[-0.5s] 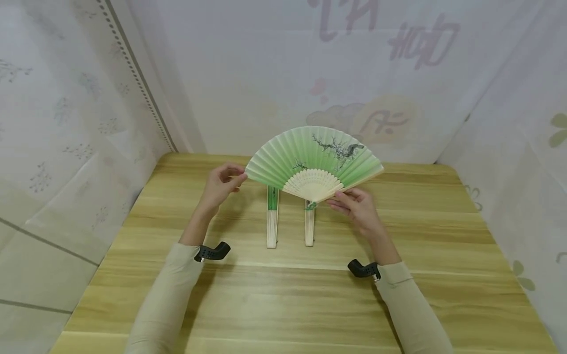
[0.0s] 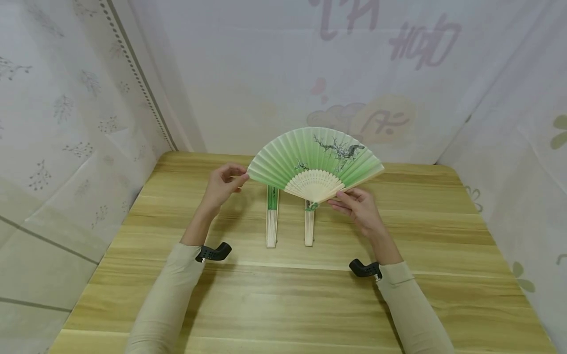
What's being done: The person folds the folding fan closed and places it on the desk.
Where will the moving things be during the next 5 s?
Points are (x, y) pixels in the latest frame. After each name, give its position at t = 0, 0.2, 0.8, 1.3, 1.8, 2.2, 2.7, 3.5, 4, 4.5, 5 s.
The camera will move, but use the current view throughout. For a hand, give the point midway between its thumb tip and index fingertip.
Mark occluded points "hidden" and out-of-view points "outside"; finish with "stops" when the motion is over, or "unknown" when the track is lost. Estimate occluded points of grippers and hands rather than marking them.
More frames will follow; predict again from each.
left hand: (239, 174) (239, 175) (238, 174) (238, 174) (238, 170) (243, 162) (246, 160) (249, 154) (252, 151) (256, 149) (262, 145)
right hand: (330, 194) (331, 194) (329, 194) (329, 194) (325, 194) (324, 194) (324, 193) (317, 193) (314, 192) stops

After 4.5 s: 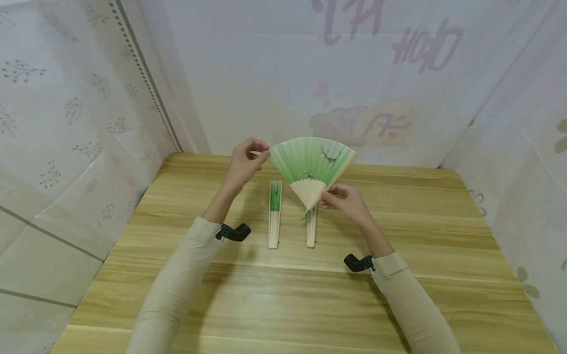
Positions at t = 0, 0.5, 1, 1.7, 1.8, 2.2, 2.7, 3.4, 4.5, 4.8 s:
left hand: (261, 150) (267, 147) (270, 148) (274, 146) (275, 146) (278, 146) stops

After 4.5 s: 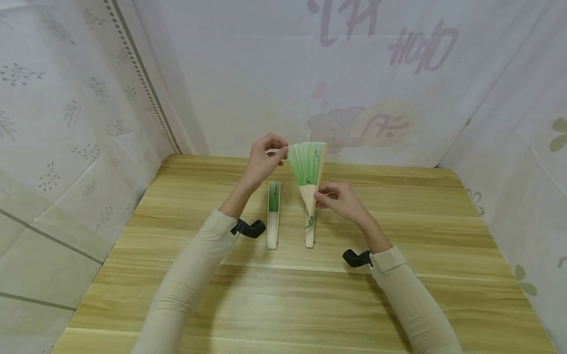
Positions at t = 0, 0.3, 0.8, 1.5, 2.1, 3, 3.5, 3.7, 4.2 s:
left hand: (280, 147) (280, 147) (281, 150) (283, 151) (284, 152) (288, 154) (288, 155) (289, 154) (298, 180)

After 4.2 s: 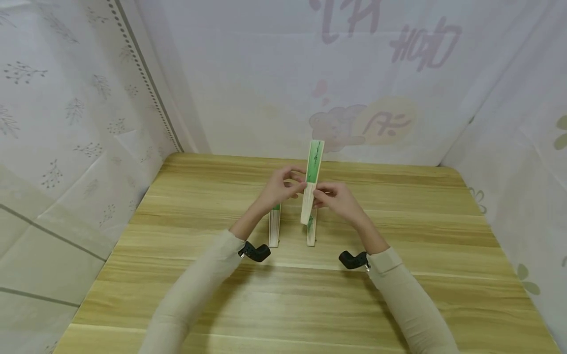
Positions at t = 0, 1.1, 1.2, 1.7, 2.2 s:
green bamboo folding fan: (311, 182) (340, 197) (340, 199) (343, 207) (345, 213)
left hand: (299, 179) (329, 204) (330, 205) (334, 214) (335, 221)
right hand: (304, 192) (336, 203) (338, 204) (341, 213) (342, 219)

